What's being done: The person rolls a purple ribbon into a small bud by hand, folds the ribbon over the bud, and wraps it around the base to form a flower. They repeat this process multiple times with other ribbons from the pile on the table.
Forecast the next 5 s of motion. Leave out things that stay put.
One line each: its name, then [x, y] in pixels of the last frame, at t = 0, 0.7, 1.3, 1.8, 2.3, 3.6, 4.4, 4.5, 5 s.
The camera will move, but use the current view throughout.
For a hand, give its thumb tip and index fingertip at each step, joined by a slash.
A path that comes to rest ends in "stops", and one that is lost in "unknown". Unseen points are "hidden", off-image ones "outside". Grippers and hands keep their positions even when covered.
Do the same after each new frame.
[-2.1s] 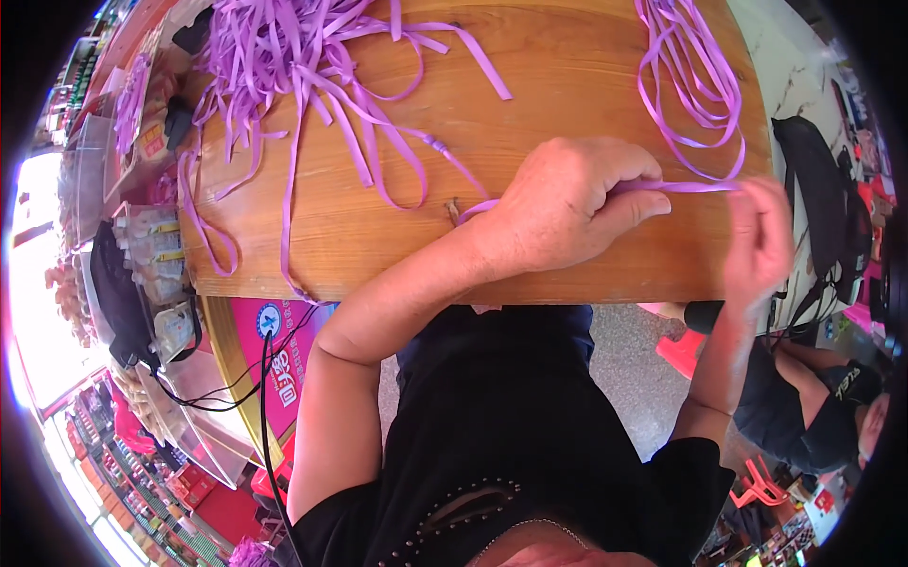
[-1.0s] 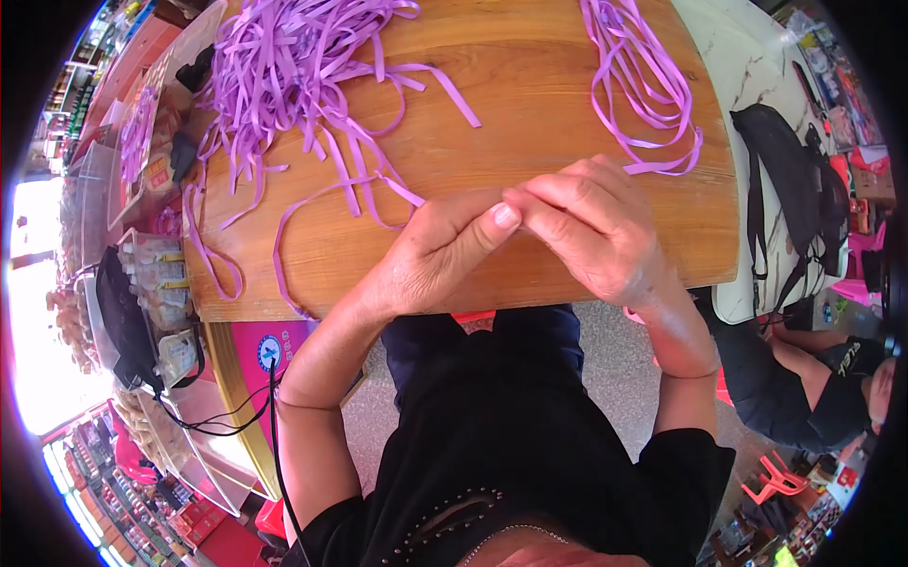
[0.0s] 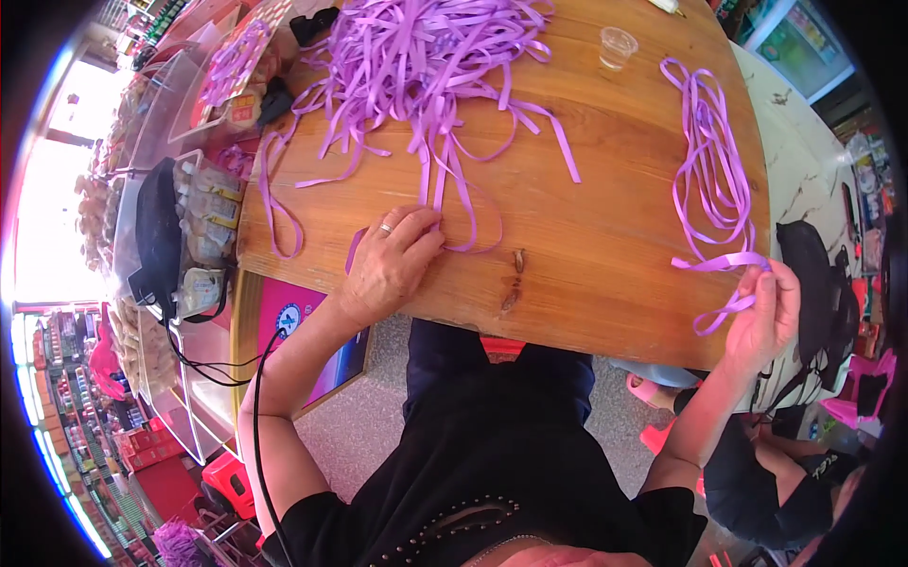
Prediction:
purple ribbon with clasp: [735, 262] [675, 242] [662, 242] [624, 229] [619, 259] [668, 311] [612, 299] [620, 302] [581, 261]
purple ribbon: [430, 224] [313, 59] hidden hidden hidden hidden hidden hidden hidden
left hand: [442, 259]/[442, 224] outside [653, 239]/[655, 234] [465, 166]/[460, 163] [559, 267]/[570, 257] [527, 107]/[596, 137] [248, 71]/[298, 77] [214, 75]/[251, 81] [161, 117]/[176, 122]
right hand: [768, 280]/[770, 260] [700, 252]/[704, 233] [671, 250]/[679, 226] [739, 299]/[743, 290] [606, 292]/[633, 230] [532, 291]/[547, 202] [615, 316]/[626, 307] [635, 320]/[646, 314] [693, 332]/[698, 324]

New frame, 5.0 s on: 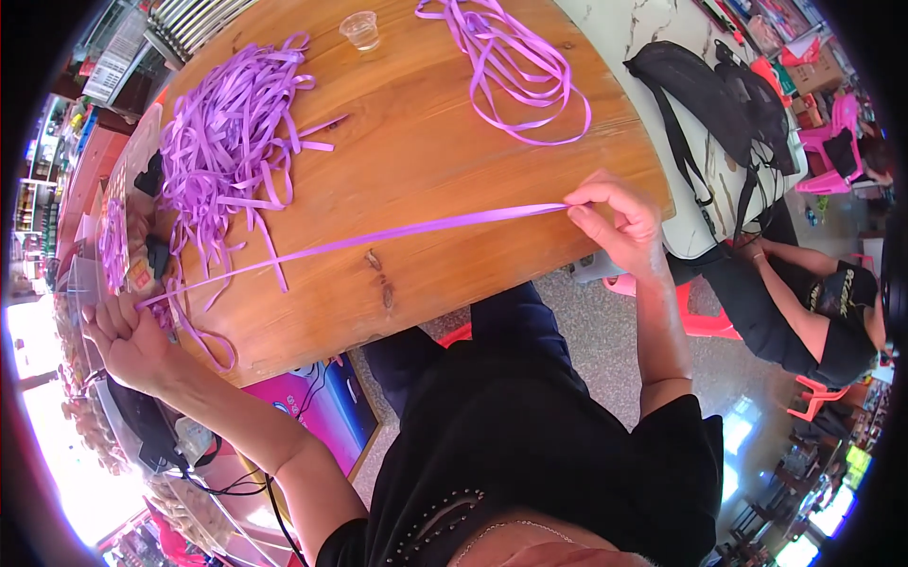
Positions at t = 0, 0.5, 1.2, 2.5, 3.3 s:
purple ribbon with clasp: [390, 234] [381, 224] [435, 198] [415, 197] [416, 193]
left hand: [85, 324]/[95, 321] [92, 316]/[100, 287] [406, 187]/[408, 189] [395, 175]/[392, 168] [417, 183]/[411, 161]
right hand: [575, 215]/[571, 204] [590, 196]/[589, 178] [474, 166]/[465, 133] [435, 159]/[426, 114] [425, 167]/[414, 135]

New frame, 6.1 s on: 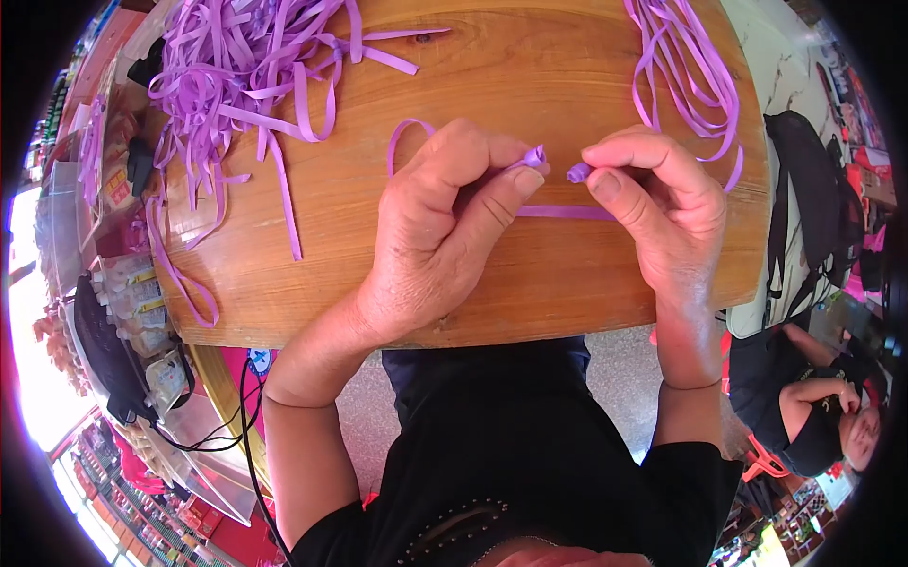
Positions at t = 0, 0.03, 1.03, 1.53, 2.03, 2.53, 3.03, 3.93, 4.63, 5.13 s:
purple ribbon with clasp: [550, 211] [552, 210] [573, 205] [579, 208] [582, 212] [582, 210] [582, 211] [590, 223] [580, 220] [575, 221]
left hand: [523, 177]/[527, 160] [523, 180]/[528, 162] [551, 210]/[550, 201] [546, 214]/[562, 205] [559, 220]/[575, 214] [556, 220]/[571, 214] [557, 222]/[572, 217] [565, 239]/[569, 236] [566, 237]/[559, 232] [564, 238]/[555, 229]
right hand: [592, 181]/[590, 149] [592, 181]/[590, 149] [589, 206]/[592, 169] [592, 210]/[597, 177] [587, 220]/[593, 188] [587, 219]/[594, 188] [585, 228]/[595, 197] [587, 238]/[596, 202] [588, 235]/[593, 204] [578, 241]/[586, 214]

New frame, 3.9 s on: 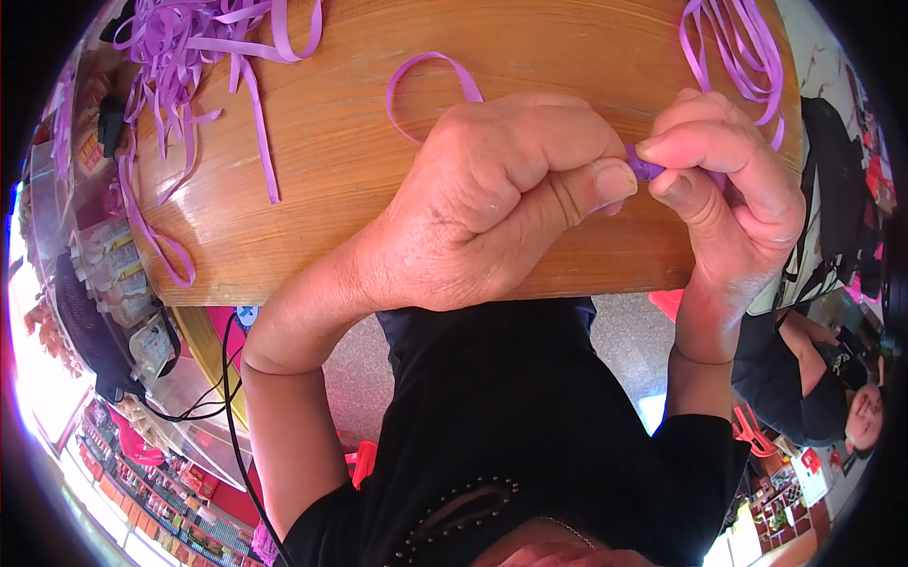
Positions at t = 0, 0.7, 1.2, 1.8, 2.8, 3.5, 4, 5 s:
purple ribbon with clasp: [641, 167] [631, 162] [625, 163] [637, 161] [608, 138] [624, 178] [593, 172] [700, 201]
left hand: [610, 183]/[612, 180] [610, 182]/[603, 174] [606, 182]/[601, 170] [614, 179]/[613, 164] [591, 119]/[596, 127] [609, 179]/[600, 176] [587, 123]/[606, 129] [608, 134]/[633, 89]
right hand: [638, 185]/[650, 143] [639, 182]/[650, 144] [628, 188]/[640, 155] [642, 180]/[642, 143] [628, 128]/[631, 80] [626, 147]/[638, 160] [672, 154]/[634, 159] [796, 250]/[774, 218]

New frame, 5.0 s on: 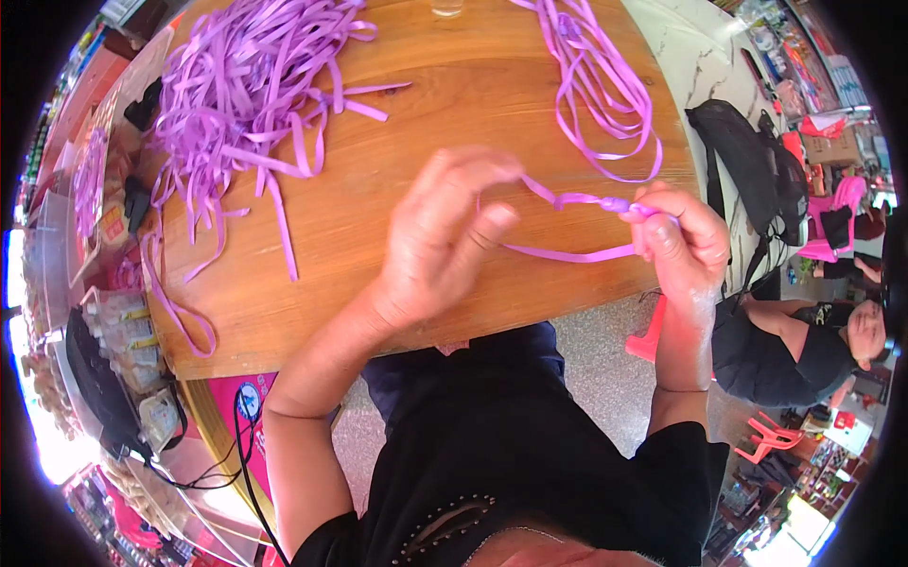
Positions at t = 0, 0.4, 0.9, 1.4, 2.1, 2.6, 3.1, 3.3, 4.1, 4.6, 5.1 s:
purple ribbon with clasp: [575, 220] [544, 260] [538, 330] [528, 356] [543, 400] [533, 355] [536, 368] [537, 374] [521, 348] [521, 299] [611, 179]
left hand: [503, 198]/[509, 168] [510, 265]/[525, 241] [534, 346]/[531, 322] [532, 368]/[522, 346] [544, 429]/[537, 400] [535, 365]/[520, 355] [534, 380]/[518, 354] [537, 391]/[525, 369] [523, 339]/[511, 318] [528, 314]/[515, 264] [476, 193]/[471, 160]
right hand: [654, 219]/[636, 209] [560, 259]/[564, 227] [547, 328]/[557, 305] [533, 356]/[541, 346] [534, 399]/[540, 401] [532, 343]/[544, 329] [539, 365]/[547, 339] [532, 400]/[545, 366] [533, 328]/[529, 360] [546, 297]/[530, 300] [712, 135]/[688, 140]

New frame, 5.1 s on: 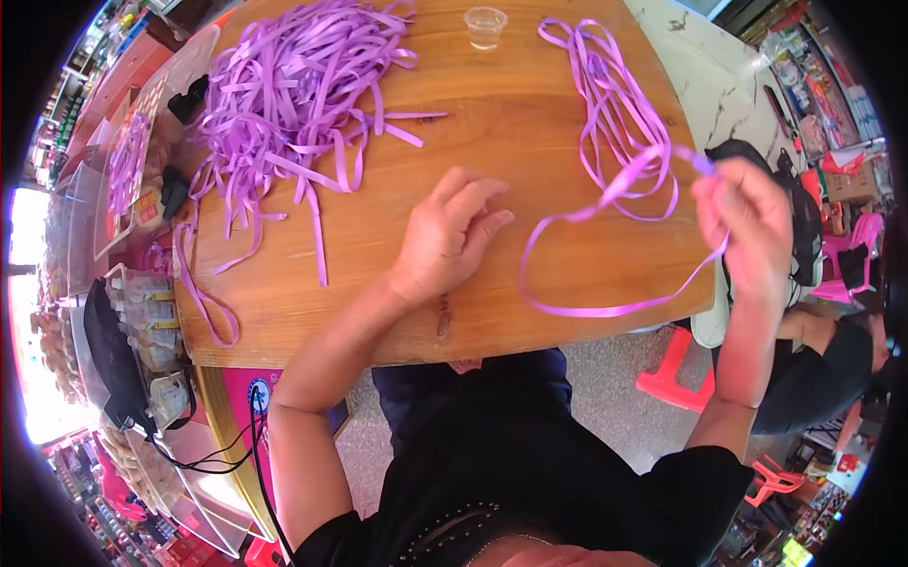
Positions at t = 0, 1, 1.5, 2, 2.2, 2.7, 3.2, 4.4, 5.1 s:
purple ribbon with clasp: hidden [320, 97] outside [516, 138] [564, 157] [584, 165] [550, 210] [401, 229] [385, 225]
left hand: [503, 219]/[501, 189] [529, 258]/[527, 247] [524, 269]/[526, 254] [465, 171]/[410, 109] [538, 212]/[544, 194] [424, 228]/[435, 226] [362, 188]/[333, 146] [504, 149]/[495, 141] [479, 131]/[469, 126]
right hand: [716, 174]/[695, 178] [324, 97]/[320, 87] unknown

